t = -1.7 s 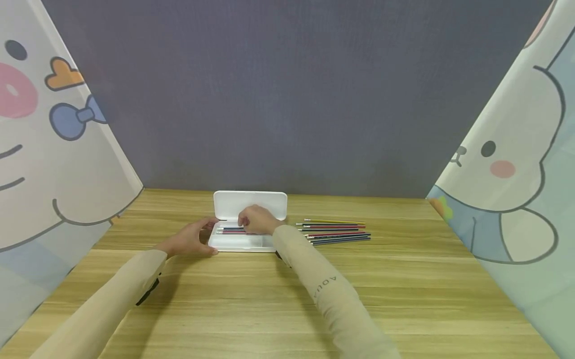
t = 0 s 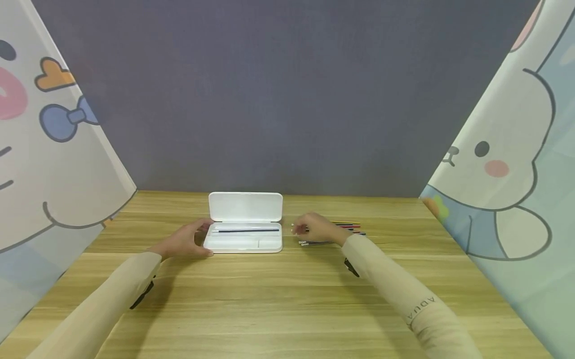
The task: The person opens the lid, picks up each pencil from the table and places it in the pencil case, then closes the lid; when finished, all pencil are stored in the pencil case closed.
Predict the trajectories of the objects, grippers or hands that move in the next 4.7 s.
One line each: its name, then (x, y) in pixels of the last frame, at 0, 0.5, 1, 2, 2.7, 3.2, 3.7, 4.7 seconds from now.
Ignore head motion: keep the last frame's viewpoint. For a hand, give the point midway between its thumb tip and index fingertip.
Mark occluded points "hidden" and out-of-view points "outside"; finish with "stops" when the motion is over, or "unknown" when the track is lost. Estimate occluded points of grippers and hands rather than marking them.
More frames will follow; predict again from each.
dark blue pencil: (332, 242) (332, 242) (336, 242) (335, 243) (317, 233) (295, 229) (275, 226) (248, 228)
right hand: (296, 239) (318, 244) (328, 246) (327, 248) (308, 236) (284, 233) (263, 229) (234, 231)

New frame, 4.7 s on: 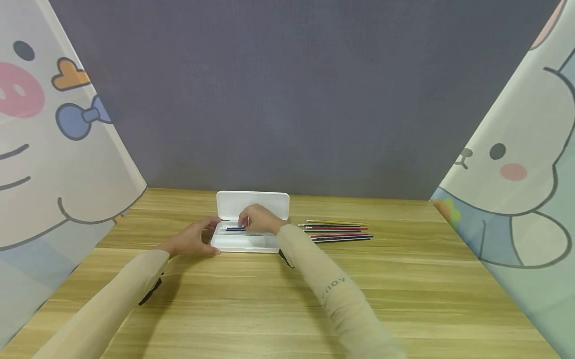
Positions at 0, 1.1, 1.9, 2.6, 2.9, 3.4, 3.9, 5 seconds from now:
dark teal pencil: (339, 239) (339, 239) (339, 239) (339, 239) (339, 239) (338, 240) (338, 242) (314, 234)
right hand: (240, 230) (243, 231) (278, 234) (312, 242) (322, 244) (327, 245) (328, 247) (306, 237)

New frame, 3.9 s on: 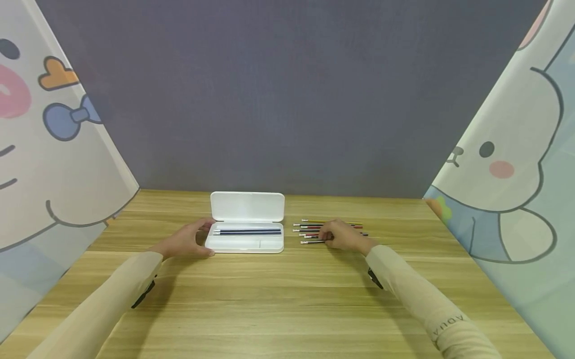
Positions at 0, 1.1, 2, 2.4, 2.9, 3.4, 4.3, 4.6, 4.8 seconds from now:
dark teal pencil: (333, 241) (309, 234) (266, 226) (253, 226) (248, 227) stops
right hand: (323, 246) (301, 236) (254, 229) (241, 229) (235, 229) (234, 232) (251, 229) (270, 231) (281, 232)

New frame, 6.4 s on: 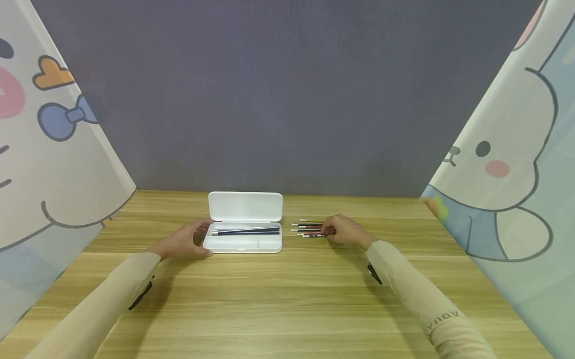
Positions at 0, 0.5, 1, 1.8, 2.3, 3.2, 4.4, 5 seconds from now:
dark navy pencil: (334, 236) (335, 237) (334, 237) (314, 230) (285, 229) (251, 225) (246, 228) (246, 229)
right hand: (326, 240) (326, 241) (326, 242) (305, 233) (276, 230) (238, 227) (231, 229) (244, 226)

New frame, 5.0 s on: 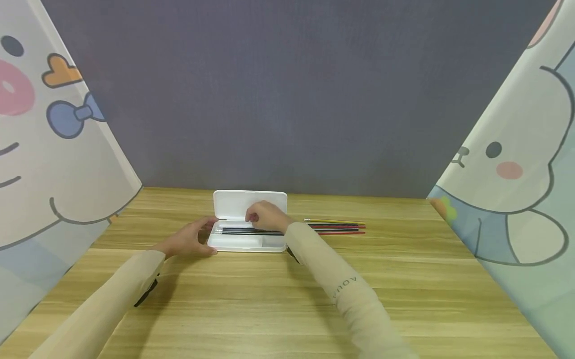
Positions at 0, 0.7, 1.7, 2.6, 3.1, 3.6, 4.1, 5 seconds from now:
red pencil: (334, 232) (334, 232) (334, 232) (334, 235) (333, 233) (322, 228) (300, 227) (260, 227)
right hand: (248, 225) (282, 230) (320, 237) (326, 239) (325, 238) (315, 232) (292, 232) (251, 229)

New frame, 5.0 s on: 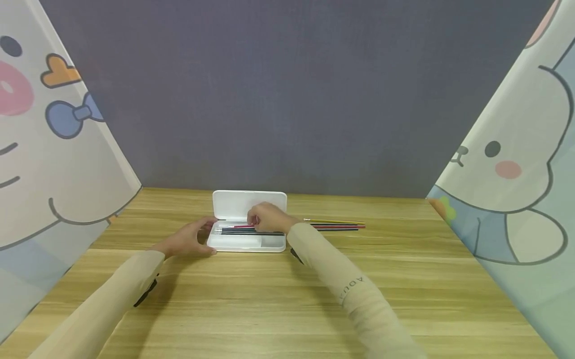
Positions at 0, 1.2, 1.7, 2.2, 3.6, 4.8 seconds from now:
right hand: (250, 229) (239, 230) (245, 228) (265, 228) (321, 233) (323, 235)

